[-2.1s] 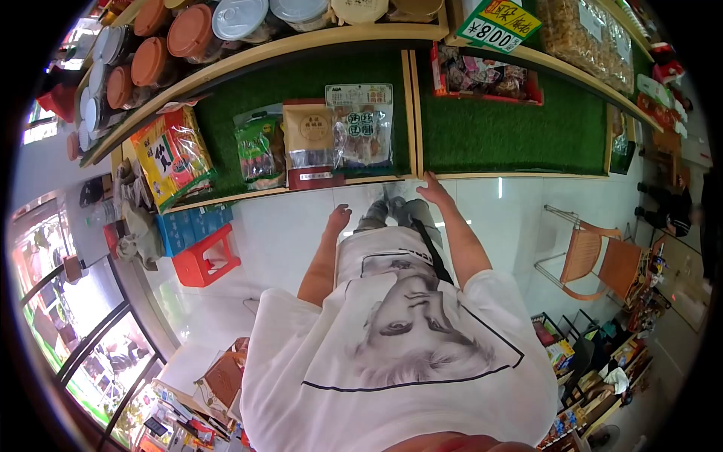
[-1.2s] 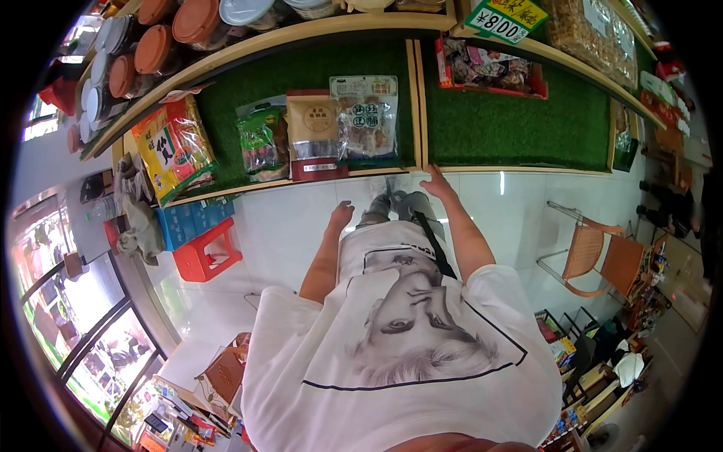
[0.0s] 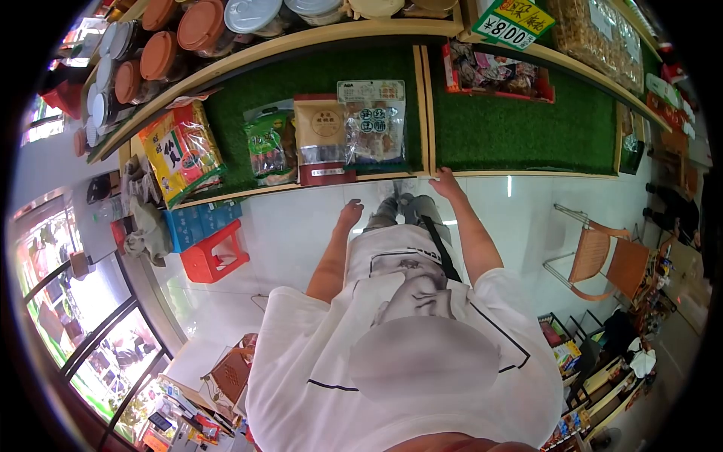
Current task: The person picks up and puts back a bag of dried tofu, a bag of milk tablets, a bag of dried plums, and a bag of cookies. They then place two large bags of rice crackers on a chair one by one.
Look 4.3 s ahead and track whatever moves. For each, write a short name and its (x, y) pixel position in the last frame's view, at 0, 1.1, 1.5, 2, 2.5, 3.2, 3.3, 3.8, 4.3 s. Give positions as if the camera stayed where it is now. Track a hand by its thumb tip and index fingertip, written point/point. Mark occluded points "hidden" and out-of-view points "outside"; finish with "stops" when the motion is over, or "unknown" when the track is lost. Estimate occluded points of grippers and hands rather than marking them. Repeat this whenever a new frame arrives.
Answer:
clear snack bag with white top and green lettering: (373, 124) (373, 124) (373, 124) (373, 123) (376, 125) (372, 144) (386, 146) (442, 153) (543, 199)
left hand: (362, 205)/(359, 200) (365, 209)/(363, 205) (358, 159)/(347, 145) (356, 146)/(342, 137) (356, 147)/(341, 145) (368, 151)/(383, 154) (376, 154)/(391, 158) (439, 173)/(434, 159) (555, 212)/(553, 203)
right hand: (429, 181)/(437, 168) (425, 184)/(433, 169) (425, 170)/(434, 166) (397, 150)/(400, 149) (392, 150)/(391, 150) (407, 191)/(416, 191) (428, 198)/(431, 201) (481, 217)/(484, 210) (549, 251)/(550, 233)

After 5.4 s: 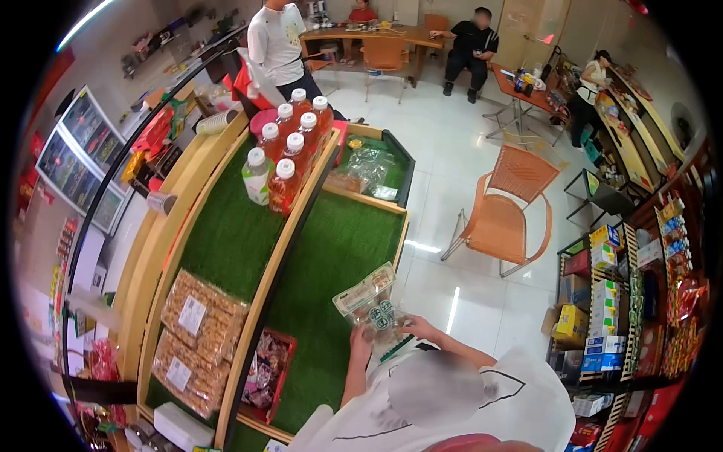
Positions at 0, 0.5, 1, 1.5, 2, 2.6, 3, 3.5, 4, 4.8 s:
clear snack bag with white top and green lettering: (376, 312) (354, 276) (359, 234) (362, 220) stops
white, blue and yellow milk tablet pouch: (276, 446) (276, 446) (276, 446) (276, 446) (276, 446) (276, 446) (276, 446) (276, 446) (276, 446) outside
left hand: (363, 326)/(364, 320) (351, 293)/(348, 287) (361, 241)/(355, 242) (363, 231)/(357, 239) (382, 269)/(374, 271) (399, 320)/(390, 320) (419, 411)/(417, 409) (401, 440)/(399, 438) outside outside
right hand: (399, 331)/(401, 322) (379, 286)/(377, 277) (379, 227)/(380, 221) (391, 206)/(388, 198) (404, 217)/(402, 209) (391, 279)/(387, 268) (375, 367)/(365, 360) (359, 392)/(348, 374) (311, 422)/(317, 419) outside

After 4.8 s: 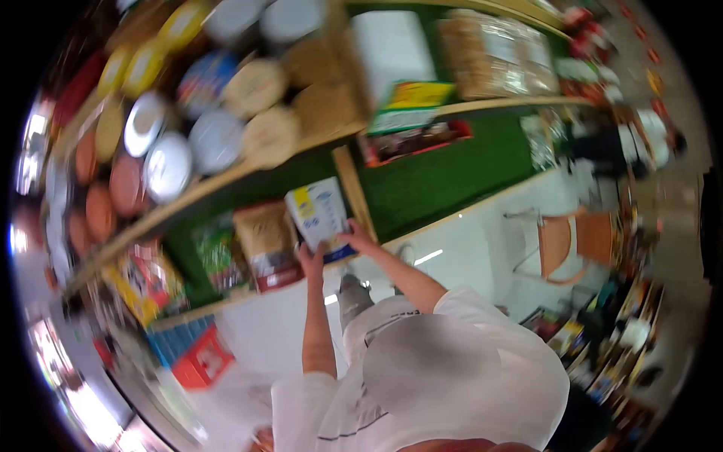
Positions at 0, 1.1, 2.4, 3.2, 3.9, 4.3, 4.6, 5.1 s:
white, blue and yellow milk tablet pouch: (321, 218) (522, 242) (517, 150) stops
left hand: (321, 245)/(316, 240) (524, 242)/(521, 240) (527, 165)/(516, 161) (487, 233)/(479, 229) (456, 305)/(452, 303) (417, 328)/(413, 326) (357, 312)/(352, 310) (258, 274)/(240, 272)
right hand: (337, 235)/(343, 223) (527, 260)/(529, 257) (540, 160)/(541, 149) (528, 190)/(528, 178) (457, 237)/(451, 222) (426, 231)/(426, 216) (406, 236)/(404, 223) (344, 248)/(346, 243)

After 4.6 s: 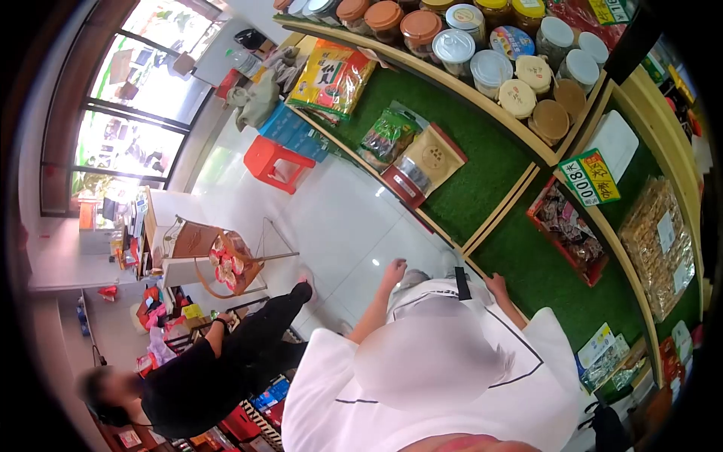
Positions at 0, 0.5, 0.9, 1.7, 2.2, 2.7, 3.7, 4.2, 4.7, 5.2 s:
tan paper pouch with dark red trim: (424, 165) (424, 165) (425, 164) (467, 355) (456, 415) (515, 403) (593, 331) stops
left hand: (404, 264)/(403, 260) (399, 165)/(393, 150) (403, 173)/(403, 158) (440, 349)/(453, 343) (448, 403)/(457, 404) (517, 399)/(524, 395) (587, 342)/(583, 335) (559, 359)/(560, 351) (485, 348)/(488, 340) (399, 356)/(398, 354)
right hand: (486, 277)/(495, 272) (455, 225)/(460, 225) (420, 179)/(426, 188) (447, 369)/(447, 369) (437, 417)/(441, 414) (500, 412)/(501, 411) (589, 363)/(599, 357) (577, 374)/(589, 370) (547, 367)/(562, 368) (501, 319)/(516, 308)

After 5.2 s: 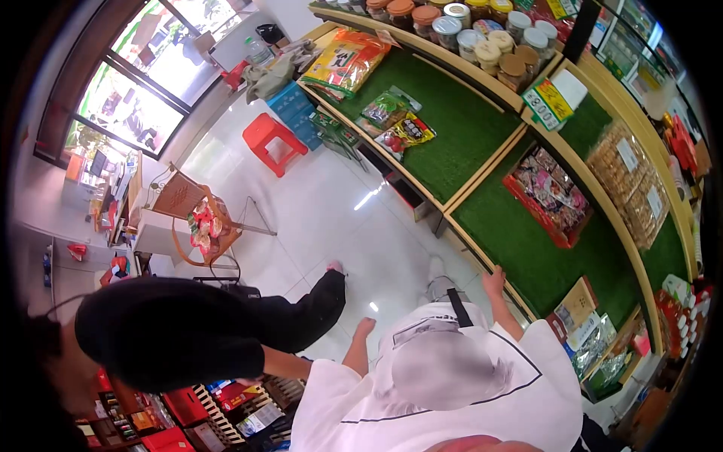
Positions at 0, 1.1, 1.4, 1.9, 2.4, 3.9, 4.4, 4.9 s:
yellow and black dried fruit bag: (406, 136) (406, 136) (407, 135) (423, 155) (459, 267) (567, 315) (576, 310) (574, 310)
left hand: (375, 319)/(373, 320) (380, 138)/(379, 128) (388, 138)/(386, 128) (403, 149)/(404, 153) (452, 261)/(456, 263) (572, 314)/(571, 311) (569, 318)/(571, 308) (551, 322)/(554, 313)
right hand: (484, 274)/(499, 264) (415, 147)/(418, 154) (402, 137)/(402, 140) (415, 159)/(417, 160) (442, 278)/(452, 276) (566, 329)/(566, 330) (576, 332)/(585, 331) (552, 345)/(558, 345)

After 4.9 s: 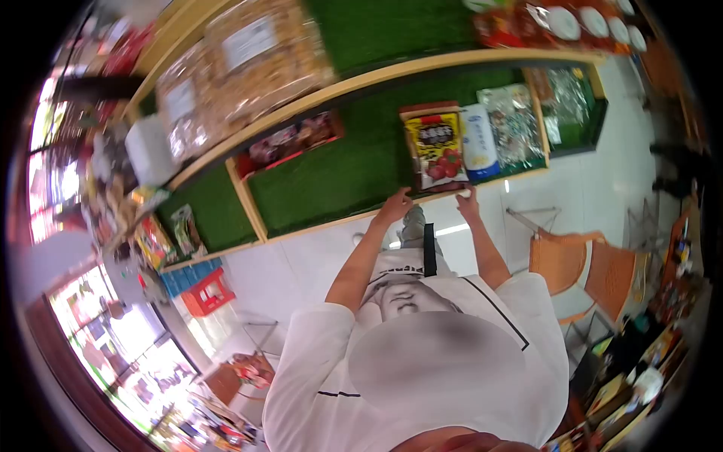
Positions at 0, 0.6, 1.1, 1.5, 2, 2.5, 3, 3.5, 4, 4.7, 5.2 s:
green snack bag with clear window: (186, 232) (186, 232) (186, 232) (186, 232) (186, 232) (188, 236) (195, 256) (259, 290) (326, 327) (387, 238) (472, 163)
left hand: (411, 203)/(408, 187) (284, 320)/(286, 315) (284, 322)/(288, 319) (237, 297)/(240, 294) (194, 273)/(193, 271) (182, 250)/(180, 246) (185, 266)/(189, 258) (245, 302)/(251, 288) (308, 337)/(321, 326) (367, 248)/(376, 227) (466, 180)/(462, 160)
right hand: (457, 194)/(466, 185) (347, 241)/(347, 227) (265, 240)/(272, 228) (246, 237)/(255, 236) (248, 229)/(259, 226) (176, 247)/(183, 241) (187, 268)/(189, 259) (249, 319)/(257, 309) (310, 338)/(318, 334) (381, 256)/(392, 250) (479, 181)/(483, 169)

